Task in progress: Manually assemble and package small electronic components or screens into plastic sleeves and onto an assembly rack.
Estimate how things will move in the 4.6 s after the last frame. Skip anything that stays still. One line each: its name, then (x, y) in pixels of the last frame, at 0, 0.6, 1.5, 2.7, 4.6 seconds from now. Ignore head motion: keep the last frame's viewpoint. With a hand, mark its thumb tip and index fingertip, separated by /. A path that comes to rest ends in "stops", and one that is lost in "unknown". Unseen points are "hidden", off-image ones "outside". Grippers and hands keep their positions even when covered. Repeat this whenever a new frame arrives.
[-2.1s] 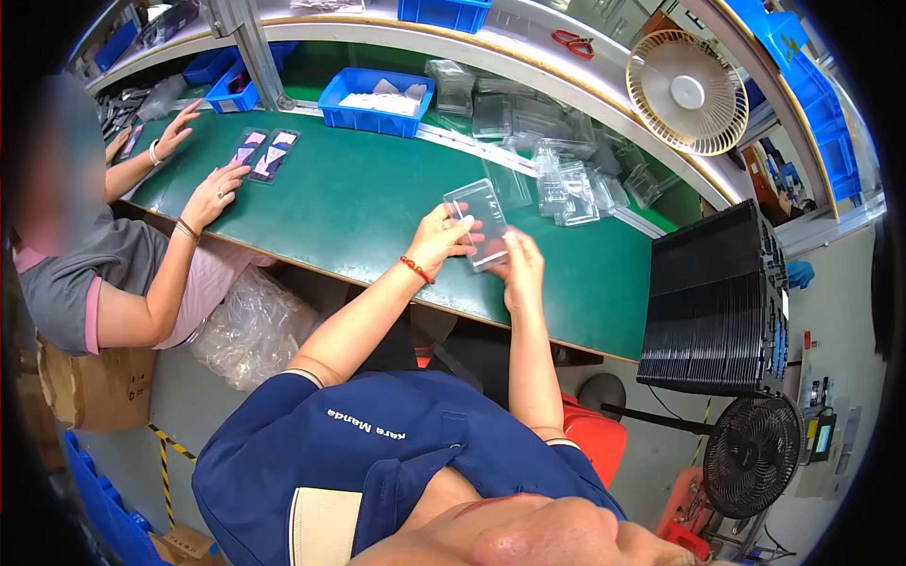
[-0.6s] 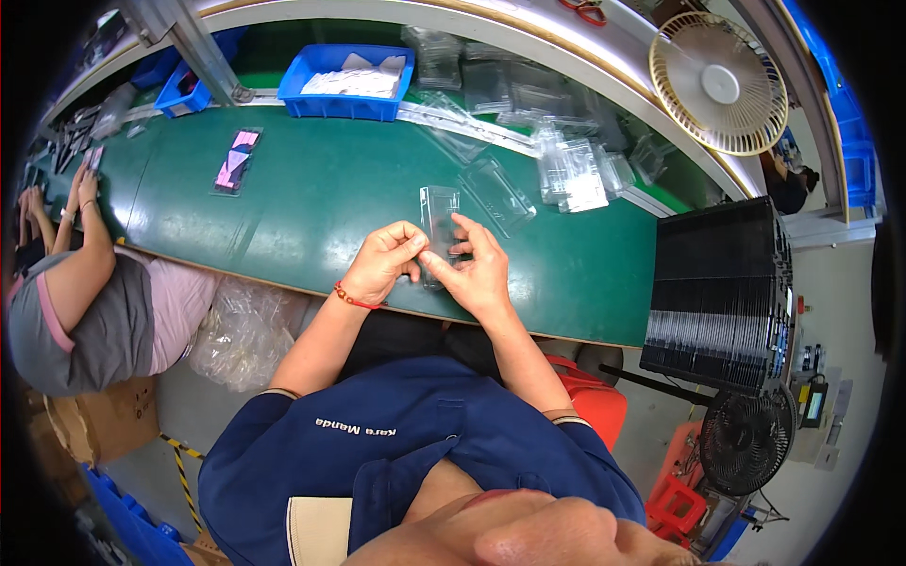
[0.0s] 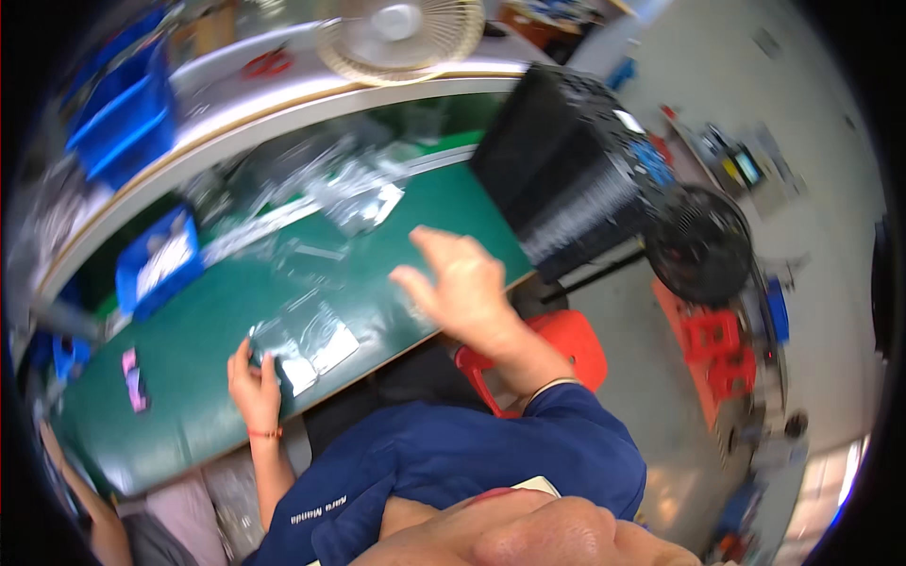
clear plastic blister tray: (283, 357) (301, 347) (301, 347) (294, 339) (256, 346)
clear plastic blister tray: (321, 333) (321, 333) (321, 333) (331, 327) (295, 320)
blue and black phone battery: hidden hidden (682, 131) (290, 333) (254, 342)
blue and black phone battery: hidden hidden (688, 133) (333, 320) (294, 314)
left hand: (265, 359)/(246, 340) (261, 338)/(248, 327) (275, 355)/(270, 346) (338, 364)/(307, 335) (186, 267)/(177, 267)
right hand: (401, 274)/(422, 236) (657, 156)/(661, 156) (677, 133)/(698, 124) (324, 314)/(326, 292) (288, 306)/(291, 286)

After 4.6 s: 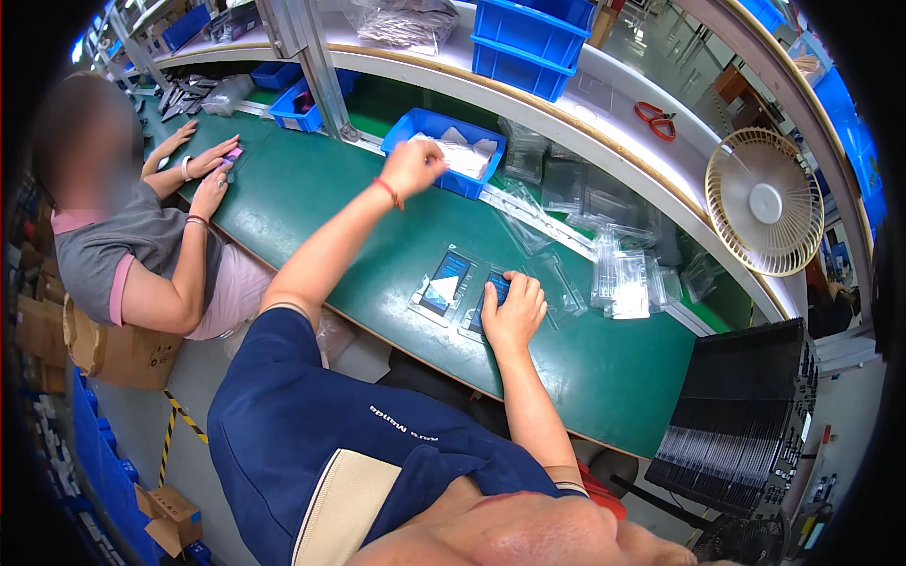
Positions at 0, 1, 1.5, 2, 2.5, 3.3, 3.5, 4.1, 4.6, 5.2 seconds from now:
clear plastic blister tray: (443, 284) (443, 284) (443, 284) (447, 278) (377, 241) (289, 195) stops
clear plastic blister tray: (488, 303) (488, 302) (489, 304) (490, 294) (300, 190) (320, 200) stops
blue and black phone battery: (446, 280) (446, 280) (446, 280) (449, 274) (379, 238) (289, 194) stops
blue and black phone battery: (491, 297) (489, 298) (489, 301) (494, 288) (301, 184) (320, 199) stops
white triangular paper piece: (444, 287) (444, 287) (444, 287) (449, 279) (379, 242) (290, 196) stops
white triangular paper piece: hidden (417, 134) (478, 222) hidden hidden (323, 197) stops
black plastic battery tray: (796, 417) (796, 417) (796, 417) (796, 417) (798, 419) outside (591, 558) (601, 525) stops
clear plastic blister tray: (558, 287) (558, 287) (558, 287) (558, 287) (558, 287) (558, 287) (558, 287) (535, 299) (519, 296) (512, 287)
clear plastic blister tray: hidden hidden hidden hidden hidden hidden hidden hidden (605, 271) (585, 277)
left hand: (449, 175)/(442, 167) (415, 128)/(416, 125) (466, 215)/(467, 212) (507, 316)/(509, 277) (333, 201)/(337, 174) (523, 315)/(554, 297) (518, 310)/(543, 294) (525, 313)/(514, 302) (515, 312)/(504, 303) (512, 296)/(503, 289)
right hand: (492, 287)/(509, 278) (492, 285)/(508, 278) (518, 277)/(524, 276) (561, 306)/(562, 303) (767, 453)/(781, 453) outside (602, 521)/(599, 534) (571, 430)/(578, 421) (610, 282)/(623, 274) (571, 287)/(614, 268)

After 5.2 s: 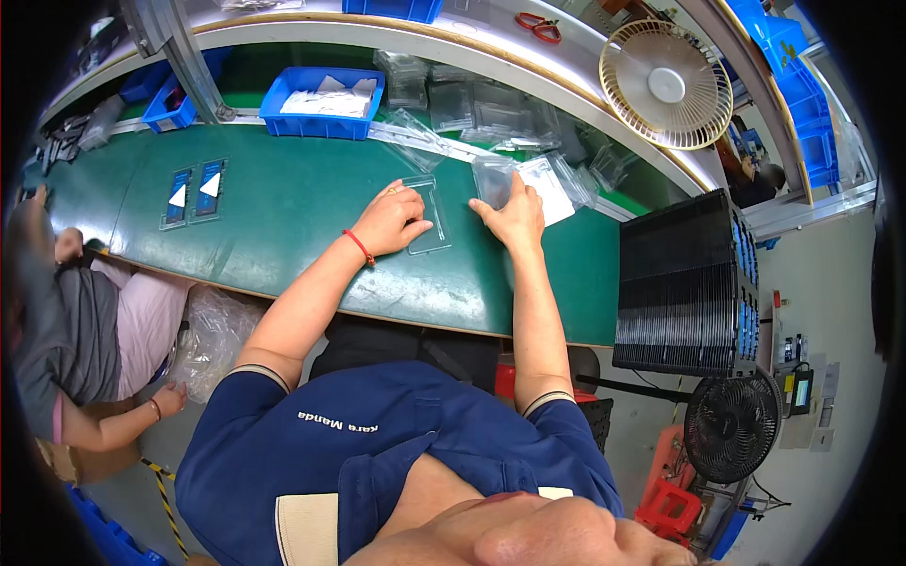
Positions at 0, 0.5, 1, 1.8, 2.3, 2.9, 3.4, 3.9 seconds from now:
clear plastic blister tray: (423, 214) (416, 211) (416, 211) (416, 211) (416, 211) (416, 211) (387, 196) (333, 209)
clear plastic blister tray: (495, 184) (486, 195) (477, 250) (471, 257) (452, 257) (444, 254) (423, 254) (423, 254)
clear plastic blister tray: hidden hidden hidden hidden hidden (469, 247) (485, 272) (485, 272)
clear plastic blister tray: hidden hidden hidden hidden (497, 256) (525, 262) stops
clear plastic blister tray: hidden hidden hidden (506, 266) (539, 276) (539, 276) (564, 281) (566, 284)
clear plastic blister tray: hidden hidden hidden (570, 283) (570, 283) (570, 283) (570, 283) (591, 286)
left hand: (425, 225)/(414, 222) (454, 215)/(447, 211) (468, 243)/(464, 245) (460, 248)/(460, 254) (443, 240)/(442, 247) (428, 242)/(427, 248) (396, 253)/(394, 218) (344, 251)/(327, 238)
right hand: (482, 202)/(521, 175) (470, 225)/(499, 186) (473, 268)/(487, 240) (490, 277)/(508, 255) (471, 275)/(498, 253) (454, 253)/(476, 237) (523, 284)/(556, 268) (588, 295)/(613, 293)

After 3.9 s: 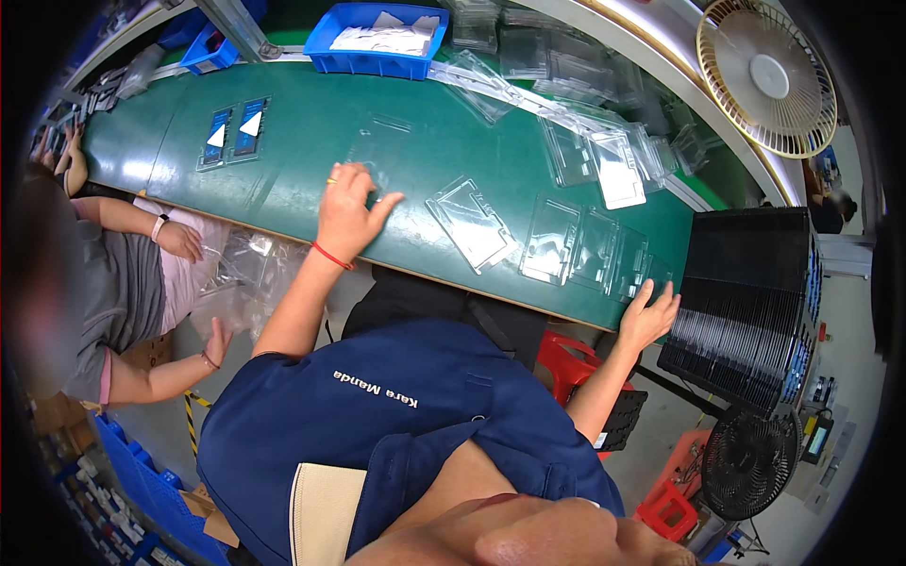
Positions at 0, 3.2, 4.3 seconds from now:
clear plastic blister tray: (379, 153) (428, 189) (428, 189)
left hand: (393, 197)/(375, 182) (411, 151)/(412, 147) (414, 144)/(414, 140)

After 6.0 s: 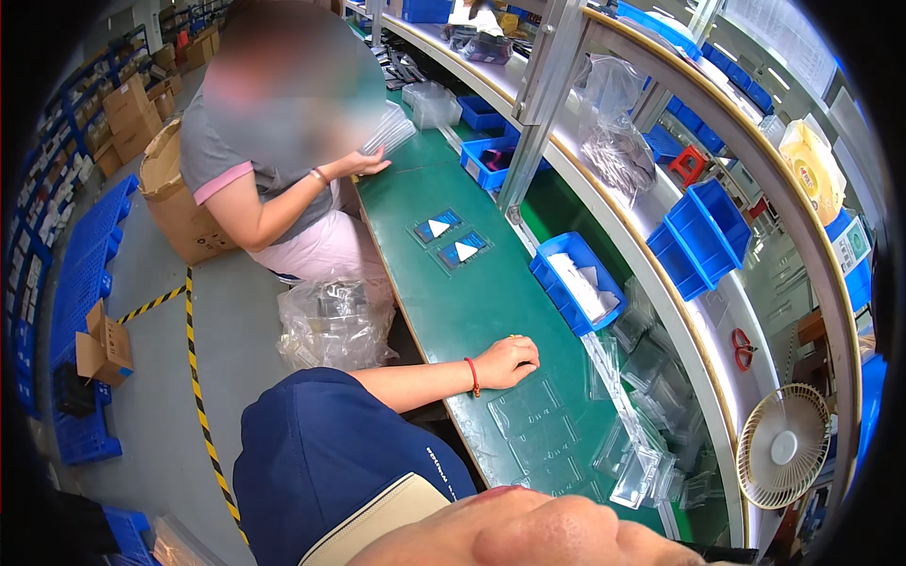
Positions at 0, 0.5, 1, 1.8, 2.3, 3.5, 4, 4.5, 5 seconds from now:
blue and black phone battery: hidden hidden hidden hidden hidden hidden (611, 518) (525, 430) (533, 400)
left hand: (531, 369)/(533, 366) (531, 369)/(534, 367) (528, 370)/(529, 368) (513, 349)/(516, 349) (516, 349)/(518, 349) (519, 351)/(522, 350) (528, 509)/(570, 480) (493, 430)/(518, 412) (487, 419)/(503, 400)

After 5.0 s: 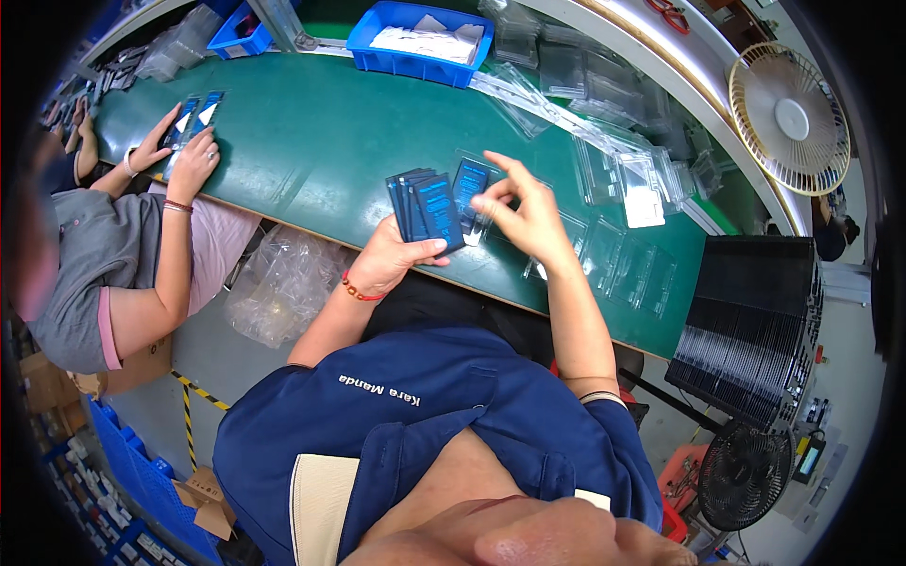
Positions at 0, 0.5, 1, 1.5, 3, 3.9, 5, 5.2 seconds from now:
blue and black phone battery: (439, 215) (518, 212) (531, 204) stops
blue and black phone battery: hidden (469, 209) (551, 247) (465, 189) stops
blue and black phone battery: hidden (447, 204) (496, 215) (609, 257) (519, 197) stops
blue and black phone battery: hidden (440, 205) (484, 212) (529, 236) (561, 231) stops
blue and black phone battery: hidden (435, 205) (482, 213) (523, 232) (648, 282) (595, 241) (632, 254) (632, 254)
left hand: (444, 241)/(445, 207) (469, 237)/(481, 213) (498, 243)/(514, 220) (533, 269)/(542, 234) (539, 283)/(547, 228) (428, 56)/(444, 38) (417, 40)/(431, 28) (408, 32)/(413, 27)
right hand: (478, 202)/(487, 159) (518, 210)/(538, 180) (552, 250)/(572, 220) (601, 250)/(621, 226) (648, 278)/(657, 273) (601, 243)/(611, 236) (780, 420)/(732, 398) (786, 458)/(740, 439)

